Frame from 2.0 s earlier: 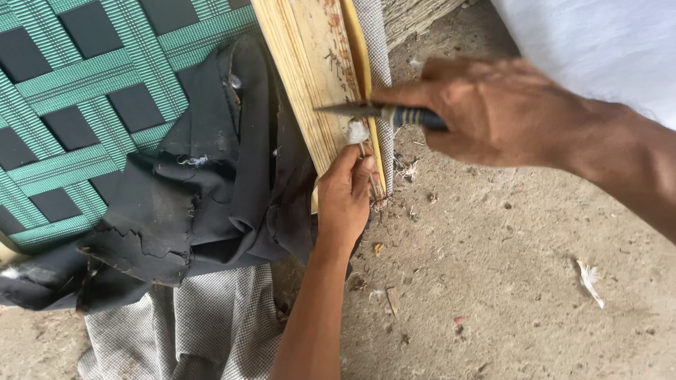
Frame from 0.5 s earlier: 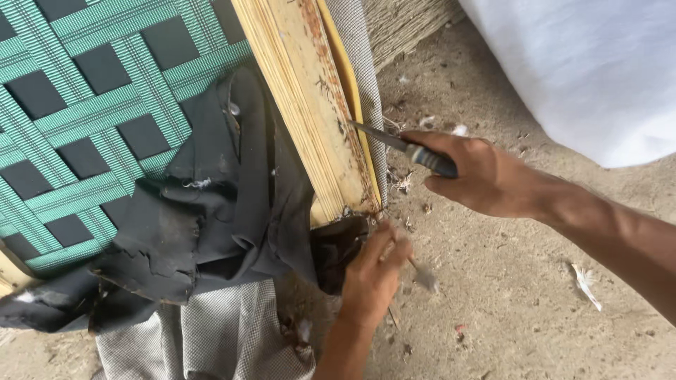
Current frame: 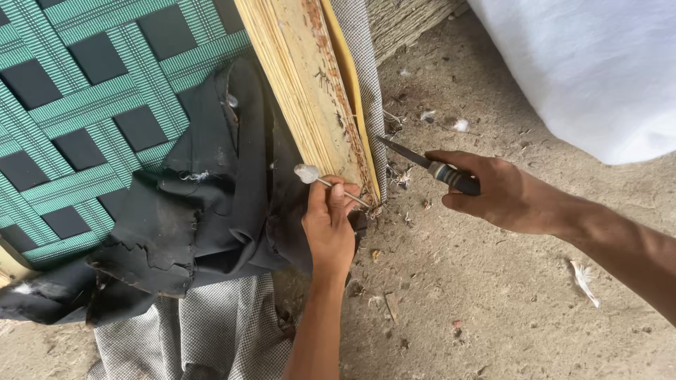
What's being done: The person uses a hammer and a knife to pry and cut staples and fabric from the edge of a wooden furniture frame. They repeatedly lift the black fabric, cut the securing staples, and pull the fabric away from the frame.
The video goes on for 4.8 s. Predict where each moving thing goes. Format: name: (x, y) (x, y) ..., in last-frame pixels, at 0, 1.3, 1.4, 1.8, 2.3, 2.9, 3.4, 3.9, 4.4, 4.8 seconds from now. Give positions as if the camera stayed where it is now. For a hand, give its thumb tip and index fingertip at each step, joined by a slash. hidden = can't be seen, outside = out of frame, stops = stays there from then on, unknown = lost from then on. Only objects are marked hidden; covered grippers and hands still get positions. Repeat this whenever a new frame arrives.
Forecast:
long-nose pliers with blue-gray handles: (433, 168) (214, 174) (288, 193) (198, 150) (205, 174) (410, 148) (456, 216) (357, 86) (379, 124) (384, 94)
metal prying tool with white knob: (334, 187) (326, 200) (327, 202) (323, 196) (313, 201) (406, 275) (333, 180) (376, 162) (375, 166) (386, 177)
left hand: (338, 185)/(345, 184) (332, 201)/(339, 194) (331, 200)/(338, 193) (328, 200)/(337, 200) (323, 205)/(322, 188) (397, 258)/(399, 253) (345, 181)/(341, 177) (380, 167)/(377, 162) (375, 171)/(373, 167) (381, 193)/(383, 187)
right hand: (441, 200)/(431, 158) (297, 168)/(255, 172) (316, 181)/(288, 178) (284, 147)/(216, 156) (271, 162)/(219, 165) (428, 190)/(415, 160) (470, 251)/(449, 225) (412, 96)/(331, 62) (419, 71)/(353, 23) (435, 127)/(389, 83)

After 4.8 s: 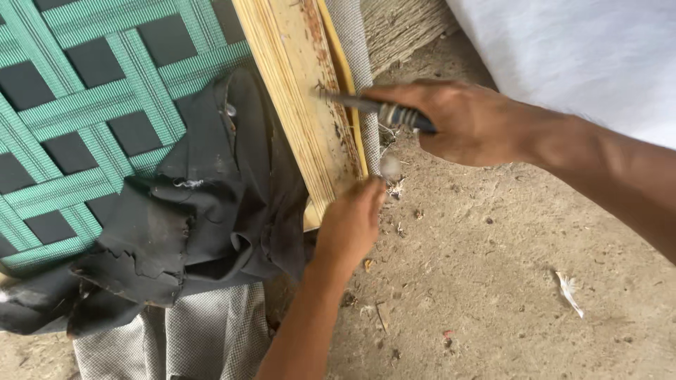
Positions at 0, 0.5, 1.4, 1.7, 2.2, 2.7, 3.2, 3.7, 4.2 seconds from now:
long-nose pliers with blue-gray handles: (381, 109) (451, 250) (430, 211) (435, 234) (412, 291) (373, 271) (380, 270) (386, 260) (400, 275)
metal prying tool with white knob: (383, 188) (317, 260) (355, 266) (346, 265) (290, 215) (271, 100) stops
left hand: (378, 203)/(380, 197) (329, 261)/(328, 256) (363, 269)/(369, 270) (354, 268)/(359, 269) (302, 216)/(303, 218) (286, 96)/(278, 101) (286, 100)/(276, 108) (290, 98)/(278, 105) (284, 96)/(273, 102)
right hand: (431, 140)/(386, 98) (474, 285)/(445, 262) (432, 202)/(441, 196) (445, 242)/(438, 237) (405, 301)/(390, 307) (369, 280)/(342, 292) (378, 277)/(347, 280) (396, 264)/(370, 266) (405, 288)/(389, 298)

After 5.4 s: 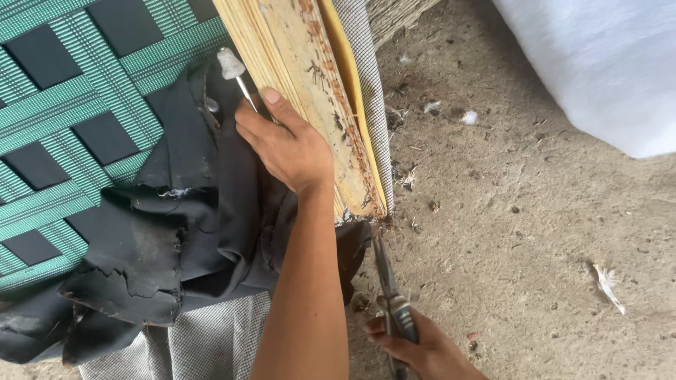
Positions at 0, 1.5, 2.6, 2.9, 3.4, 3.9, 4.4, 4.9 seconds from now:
long-nose pliers with blue-gray handles: (394, 301) (393, 294) (436, 312) (450, 370) (423, 283) (280, 314) (404, 314) (457, 264)
metal prying tool with white knob: (246, 94) (236, 106) (338, 165) (331, 173) (203, 255) (33, 286) (332, 170) (341, 179)
torn black fabric: (186, 243) (186, 243) (178, 234) (159, 219) (149, 241) (148, 242) (163, 245) (163, 245)
left hand: (270, 95)/(255, 100) (250, 94)/(241, 107) (345, 163)/(346, 158) (333, 184)/(336, 181) (170, 229)/(202, 235) (44, 215)/(53, 209) (338, 167)/(345, 156) (343, 175)/(355, 175)
right hand: (387, 339)/(383, 314) (388, 338)/(390, 329) (446, 340)/(436, 305) (447, 352)/(447, 321) (417, 310)/(422, 276) (307, 313)/(296, 293) (395, 327)/(399, 298) (433, 284)/(443, 270)

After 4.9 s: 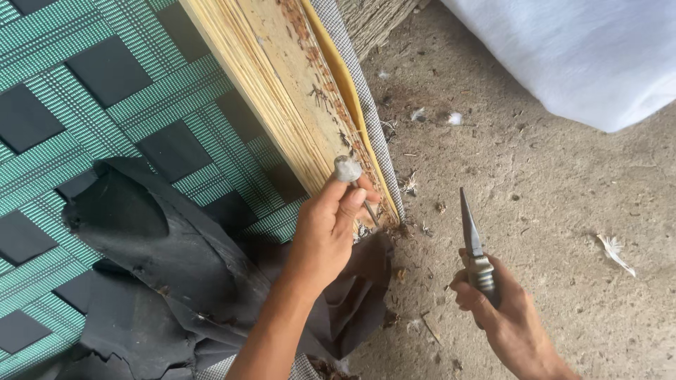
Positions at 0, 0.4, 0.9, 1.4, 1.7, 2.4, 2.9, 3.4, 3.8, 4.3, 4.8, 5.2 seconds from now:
long-nose pliers with blue-gray handles: (477, 263) (470, 272) (434, 104) (395, 135) (388, 120) (413, 47) (400, 106) (500, 258) (482, 213) (388, 150) (418, 127) (414, 112)
metal prying tool with white knob: (361, 196) (369, 193) (384, 191) (381, 188) (379, 185) (379, 176) (378, 175) (375, 269) (366, 205) (391, 205) (384, 215) (389, 208)
left hand: (363, 192)/(373, 190) (371, 187)/(379, 189) (388, 190)/(394, 179) (386, 183)/(390, 169) (382, 180)/(381, 178) (385, 177)/(381, 176) (383, 176)/(376, 178) (389, 270)/(388, 262) (377, 205)/(373, 199) (401, 206)/(396, 190) (393, 210)/(387, 196) (399, 206)/(396, 191)
right hand: (461, 286)/(464, 271) (460, 292)/(453, 269) (448, 182)/(460, 80) (437, 173)/(401, 148) (431, 156)/(380, 104) (404, 77)/outside (433, 152)/(398, 90) (504, 285)/(505, 239) (489, 254)/(496, 204) (418, 164)/(383, 115) (453, 175)/(438, 106) (451, 159)/(443, 86)

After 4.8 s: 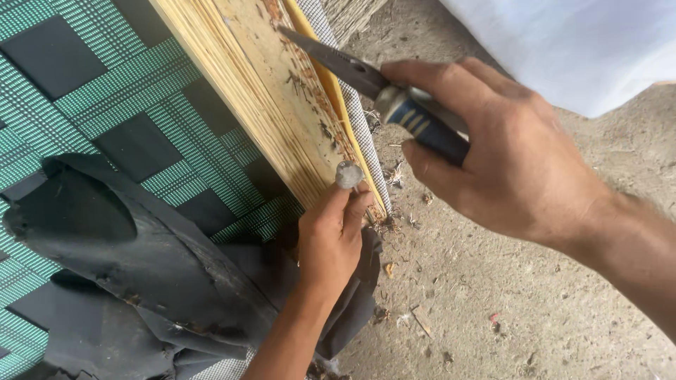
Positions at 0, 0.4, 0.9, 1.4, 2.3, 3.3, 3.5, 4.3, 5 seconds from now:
long-nose pliers with blue-gray handles: (389, 98) (382, 77) (367, 112) (389, 63) (385, 6) (381, 109) (427, 97) (380, 22) outside
metal prying tool with white knob: (359, 197) (365, 190) (369, 177) (367, 170) (363, 163) (364, 166) (356, 179) (351, 177) (351, 175)
left hand: (368, 192)/(362, 177) (375, 187)/(371, 171) (377, 174)/(371, 171) (374, 171)/(371, 169) (373, 166)/(371, 167) (371, 175)/(371, 173) (365, 184)/(369, 184) (356, 179)/(357, 178) (355, 176)/(356, 176)
right hand: (428, 149)/(409, 73) (425, 130)/(412, 44) (413, 123)/(346, 79) (435, 105)/(390, 38) (430, 50)/outside (431, 128)/(367, 97) (433, 143)/(427, 75) (398, 118)/outside (369, 43)/outside

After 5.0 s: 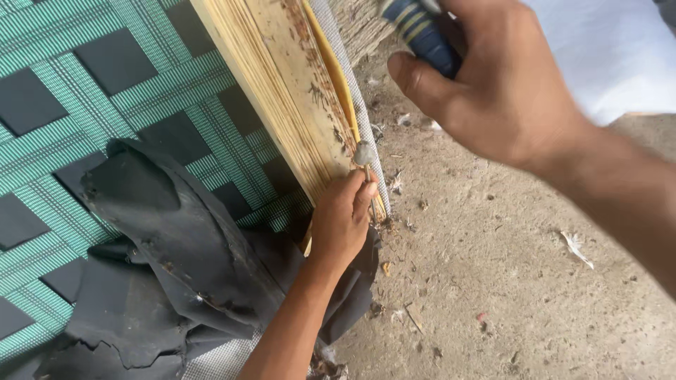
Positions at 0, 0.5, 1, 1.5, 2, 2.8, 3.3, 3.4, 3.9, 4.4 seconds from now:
long-nose pliers with blue-gray handles: (401, 8) (379, 121) (374, 140) (396, 100) (388, 131) (383, 124) (454, 209) (448, 259) (434, 276) (409, 275)
metal prying tool with white knob: (370, 183) (369, 179) (372, 178) (369, 177) (373, 179) (368, 174) (349, 234) (350, 246) (349, 230) (341, 230)
left hand: (374, 183)/(374, 184) (376, 181)/(373, 182) (376, 186)/(373, 185) (374, 181)/(374, 177) (376, 182)/(378, 182) (373, 181)/(372, 178) (366, 245)/(353, 252) (376, 259)/(348, 260) (366, 254)/(357, 256) (352, 245)/(343, 254)
right hand: (396, 64)/(386, 1) (430, 132)/(366, 116) (419, 146)/(350, 119) (418, 151)/(411, 79) (423, 136)/(371, 89) (409, 132)/(345, 111) (460, 243)/(447, 225) (457, 286)/(442, 277) (455, 316)/(441, 305) (408, 300)/(410, 297)

